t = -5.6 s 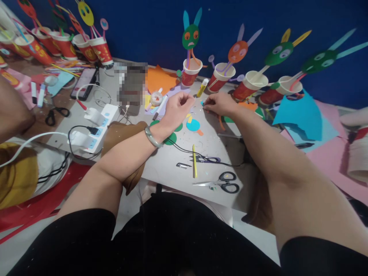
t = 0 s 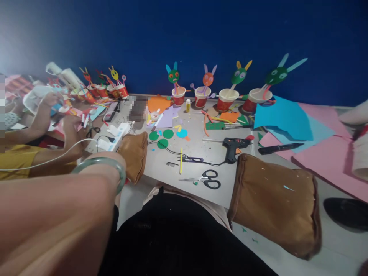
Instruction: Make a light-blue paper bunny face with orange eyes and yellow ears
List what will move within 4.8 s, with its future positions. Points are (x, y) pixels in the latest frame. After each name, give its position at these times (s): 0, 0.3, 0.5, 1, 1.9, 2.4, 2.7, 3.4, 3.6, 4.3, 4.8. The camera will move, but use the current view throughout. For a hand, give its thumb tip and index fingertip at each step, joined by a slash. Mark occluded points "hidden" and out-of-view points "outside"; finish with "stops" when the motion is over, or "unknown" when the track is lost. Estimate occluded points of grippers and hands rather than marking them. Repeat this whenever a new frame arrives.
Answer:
yellow glue stick: (188, 106) (188, 106) (188, 106) (188, 106) (188, 106) (188, 106) (188, 106) (188, 106) (188, 106) (201, 125) (207, 120)
small orange paper dot: (189, 140) (189, 140) (190, 141) (191, 143) (192, 141) (196, 142) (196, 142) (197, 141) (196, 140) (194, 139) (194, 138)

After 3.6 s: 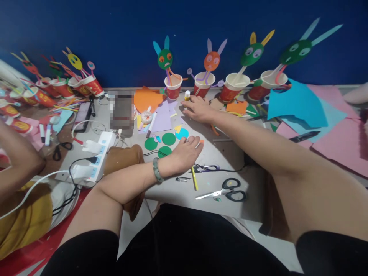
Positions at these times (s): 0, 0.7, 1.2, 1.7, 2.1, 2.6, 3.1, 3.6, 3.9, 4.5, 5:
yellow glue stick: (187, 97) (213, 126) (224, 119) (216, 129) (211, 132) (208, 135) (205, 138) (205, 138) (208, 135) stops
left hand: (195, 151)/(201, 142) (195, 155)/(200, 155) (202, 160)/(206, 161) (203, 162)/(207, 157) (198, 161)/(198, 156) stops
right hand: (183, 110)/(180, 104) (212, 128)/(209, 125) (223, 122)/(218, 118) (212, 132)/(209, 128) (207, 135)/(208, 136) (204, 138)/(205, 139) (201, 138)/(201, 140) (202, 140)/(202, 142) (205, 137)/(202, 138) stops

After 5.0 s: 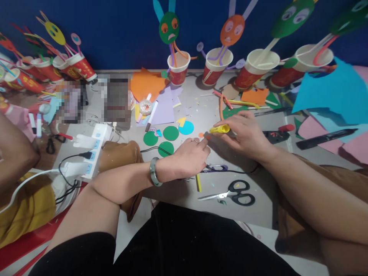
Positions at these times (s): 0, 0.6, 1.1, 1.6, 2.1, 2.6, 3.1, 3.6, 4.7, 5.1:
yellow glue stick: (220, 130) (217, 135) (216, 133) (227, 122) (221, 129) (220, 129) (231, 120) (232, 120) (233, 117) (234, 118)
light-blue paper circle: (186, 128) (186, 128) (186, 128) (186, 128) (186, 128) (186, 128) (186, 128) (186, 128) (194, 122) (199, 123)
small orange paper dot: (208, 136) hidden hidden (212, 129) (209, 137) stops
left hand: (203, 157)/(203, 152) (203, 157)/(203, 152) (203, 157)/(203, 153) (205, 159)/(205, 153) (203, 156)/(205, 150) (204, 156)/(203, 152) (205, 156)/(202, 153) (202, 151)/(198, 147) (188, 136)/(191, 129) (208, 145)/(201, 128)
right hand: (214, 133)/(212, 132) (212, 136)/(212, 134) (213, 135)/(213, 134) (221, 123)/(224, 122) (214, 131)/(218, 132) (213, 132)/(220, 133) (221, 121)/(230, 123) (224, 121)/(231, 122) (225, 119)/(232, 119) (227, 119)/(234, 119)

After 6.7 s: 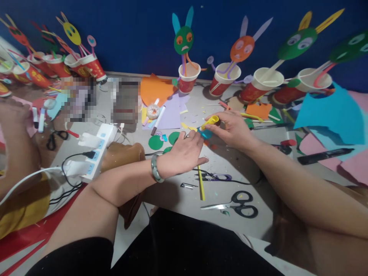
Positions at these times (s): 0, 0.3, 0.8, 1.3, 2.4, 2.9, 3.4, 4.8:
yellow glue stick: (209, 123) (209, 123) (207, 125) (211, 121) (208, 125) (217, 117) (209, 125) (218, 124)
right hand: (205, 125)/(206, 125) (204, 126)/(204, 124) (202, 127)/(203, 127) (206, 123)/(207, 121) (203, 127)/(203, 125) (210, 119)/(211, 117) (203, 127)/(203, 126) (211, 125)/(215, 123)

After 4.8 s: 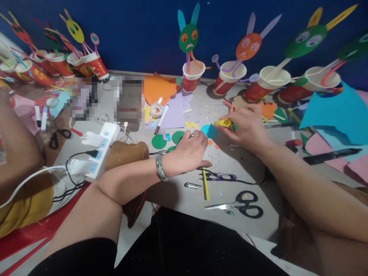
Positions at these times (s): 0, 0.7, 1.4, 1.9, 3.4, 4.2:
yellow glue stick: (223, 123) (220, 126) (276, 113) (264, 129) (268, 129) (268, 129)
small orange paper dot: (210, 142) (210, 142) (210, 142) (210, 142) (211, 140) (213, 134)
left hand: (211, 162)/(203, 140) (211, 161)/(203, 139) (211, 161)/(203, 141) (212, 160)/(203, 142) (207, 158)/(201, 143) (209, 133)/(208, 136)
right hand: (215, 124)/(220, 122) (215, 126)/(220, 125) (256, 120)/(271, 111) (256, 130)/(268, 129) (213, 139)/(211, 141) (210, 135)/(216, 135)

